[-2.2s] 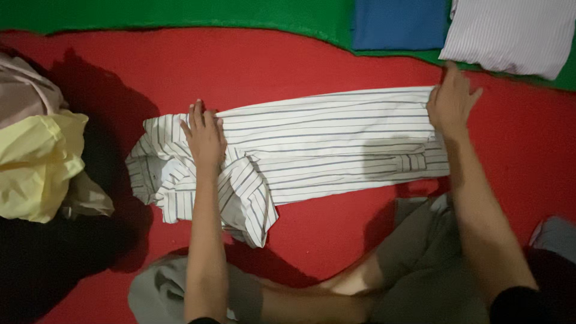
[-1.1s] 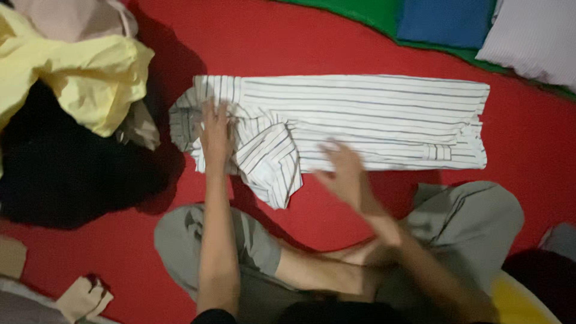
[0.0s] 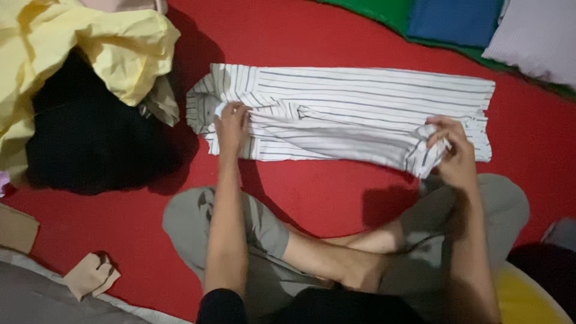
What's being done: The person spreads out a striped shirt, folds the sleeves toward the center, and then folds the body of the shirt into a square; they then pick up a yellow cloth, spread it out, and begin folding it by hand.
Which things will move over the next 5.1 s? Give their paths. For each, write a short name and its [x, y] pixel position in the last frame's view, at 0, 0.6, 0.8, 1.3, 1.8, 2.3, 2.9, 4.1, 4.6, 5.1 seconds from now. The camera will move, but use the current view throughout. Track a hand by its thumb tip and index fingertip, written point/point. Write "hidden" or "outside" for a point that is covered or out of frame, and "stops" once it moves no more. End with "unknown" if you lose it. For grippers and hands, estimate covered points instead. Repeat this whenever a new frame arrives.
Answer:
white striped shirt: [342, 115] [338, 121] [338, 120] [331, 123] [325, 124] [316, 120] [290, 120] [306, 118] [306, 116] [319, 115]
left hand: [245, 118]/[248, 110] [254, 86]/[248, 87] [268, 93]/[257, 73] [312, 104]/[291, 75] [410, 163]/[413, 128] [380, 122]/[371, 102] [316, 119]/[300, 99] [349, 164]/[343, 136] [319, 152]/[330, 147] [323, 145]/[327, 144]
right hand: [426, 153]/[430, 146] [461, 105]/[457, 92] [461, 100]/[456, 96] [432, 112]/[446, 107] [434, 119]/[488, 115] [414, 111]/[433, 92] [354, 109]/[366, 84] [366, 121]/[383, 96] [289, 109]/[302, 82] [379, 103]/[383, 101]

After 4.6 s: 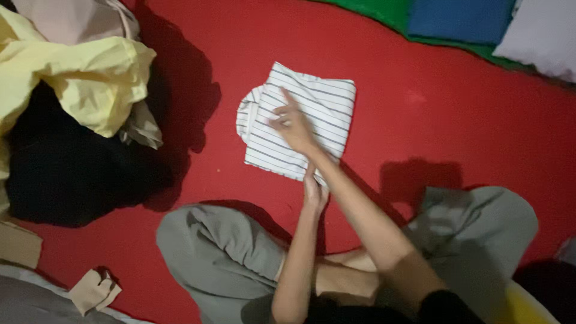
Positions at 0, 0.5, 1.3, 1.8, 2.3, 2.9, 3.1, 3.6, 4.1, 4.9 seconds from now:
white striped shirt: [300, 121] [313, 120] [334, 127] [393, 151] outside outside [563, 31] stops
pale yellow cloth: [74, 72] [74, 72] [74, 72] [74, 72] [74, 72] [74, 72] [74, 72] [74, 72] [7, 85] [302, 138]
left hand: [311, 160]/[322, 154] [314, 153]/[320, 151] [308, 151]/[283, 146] [367, 147]/[347, 137] outside [499, 40]/[492, 16] [465, 95]/[466, 83] [276, 173]/[273, 159] [82, 80]/[47, 63] [258, 137]/[209, 127]
right hand: [273, 120]/[286, 91] [368, 108]/[372, 107] [379, 131]/[403, 118] [448, 144]/[442, 142] outside [565, 49]/outside [495, 92]/[503, 75] [321, 173]/[309, 159] [211, 175]/[199, 156] [403, 142]/[398, 124]

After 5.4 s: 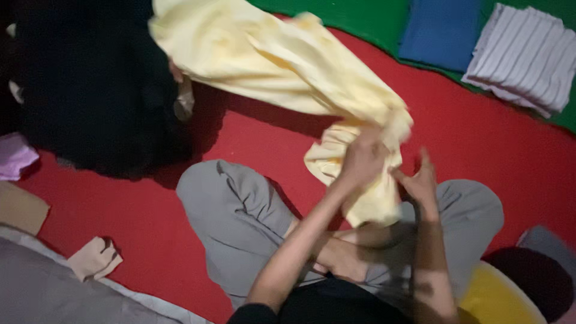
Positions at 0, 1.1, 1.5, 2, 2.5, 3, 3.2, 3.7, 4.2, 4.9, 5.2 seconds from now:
pale yellow cloth: [311, 86] [388, 113] [366, 121] [364, 128] [335, 129] [326, 127] [326, 130] [359, 108] [355, 112] stops
left hand: [380, 147]/[383, 129] [254, 90]/[251, 80] [267, 110]/[261, 111] [289, 126]/[284, 119] [333, 142]/[318, 118] [343, 188]/[349, 183] [337, 166]/[342, 164] [312, 123]/[314, 118] [327, 148]/[315, 124] [336, 134]/[342, 121] [350, 145]/[355, 127]
right hand: [404, 156]/[398, 149] [434, 120]/[427, 118] [425, 121]/[417, 121] [479, 139]/[467, 132] [384, 157]/[382, 145] [398, 142]/[387, 140] [369, 145]/[365, 134] [418, 126]/[415, 118] [424, 129]/[405, 118] [431, 126]/[444, 126] [369, 151]/[378, 126]

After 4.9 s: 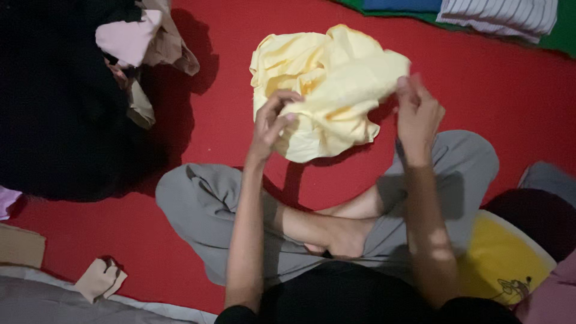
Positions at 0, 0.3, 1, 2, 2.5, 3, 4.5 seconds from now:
pale yellow cloth: [324, 90] [320, 91] [321, 102] [331, 105] [324, 98] [321, 105] [323, 115]
left hand: [298, 119]/[301, 104] [313, 128]/[315, 108] [291, 145]/[266, 105] [268, 130]/[243, 96] [317, 105]/[299, 67] [286, 120]/[290, 99] [324, 127]/[312, 97]
right hand: [398, 87]/[414, 84] [338, 128]/[340, 101] [404, 90]/[401, 83] [427, 70]/[418, 67] [333, 121]/[324, 128] [320, 144]/[321, 122] [343, 104]/[341, 88]

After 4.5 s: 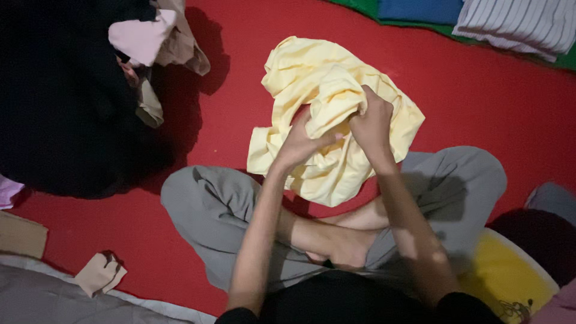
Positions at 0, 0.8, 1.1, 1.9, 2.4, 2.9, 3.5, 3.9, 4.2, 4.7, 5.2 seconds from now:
pale yellow cloth: [333, 117] [329, 114] [329, 113] [330, 115] [331, 118] [320, 113] [310, 111] [296, 114] [298, 108] [305, 117] [300, 111]
left hand: [333, 129]/[323, 98] [303, 114]/[296, 102] [318, 119]/[308, 96] [293, 116]/[321, 118] [270, 106]/[282, 109] [199, 103]/[202, 106] [301, 134]/[292, 117] [208, 103]/[217, 94] [175, 104]/[177, 94] [320, 119]/[318, 82] [277, 107]/[268, 52]
right hand: [353, 107]/[352, 90] [325, 142]/[334, 111] [345, 118]/[353, 97] [345, 118]/[355, 107] [374, 108]/[362, 108] [486, 101]/[469, 119] [316, 168]/[312, 166] [334, 133]/[345, 126] [394, 94]/[415, 79] [389, 87]/[388, 67] [388, 82]/[390, 76]

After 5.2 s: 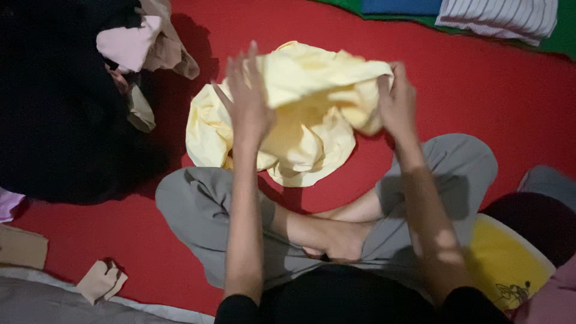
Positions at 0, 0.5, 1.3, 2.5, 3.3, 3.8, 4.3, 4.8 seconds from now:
pale yellow cloth: [292, 110] [280, 110] [270, 119] [276, 128] [275, 131] [279, 136] [281, 135] [276, 131]
left hand: [269, 107]/[257, 53] [290, 99]/[293, 79] [309, 120]/[306, 78] [311, 130]/[302, 125] [323, 141]/[318, 114] [326, 136]/[324, 123] [320, 133]/[324, 124] [320, 136]/[312, 115]
right hand: [378, 76]/[380, 71] [382, 85]/[383, 72] [342, 111]/[344, 99] [313, 162]/[315, 136] [329, 150]/[334, 129] [343, 134]/[343, 117] [331, 111]/[335, 98] [349, 111]/[349, 111]

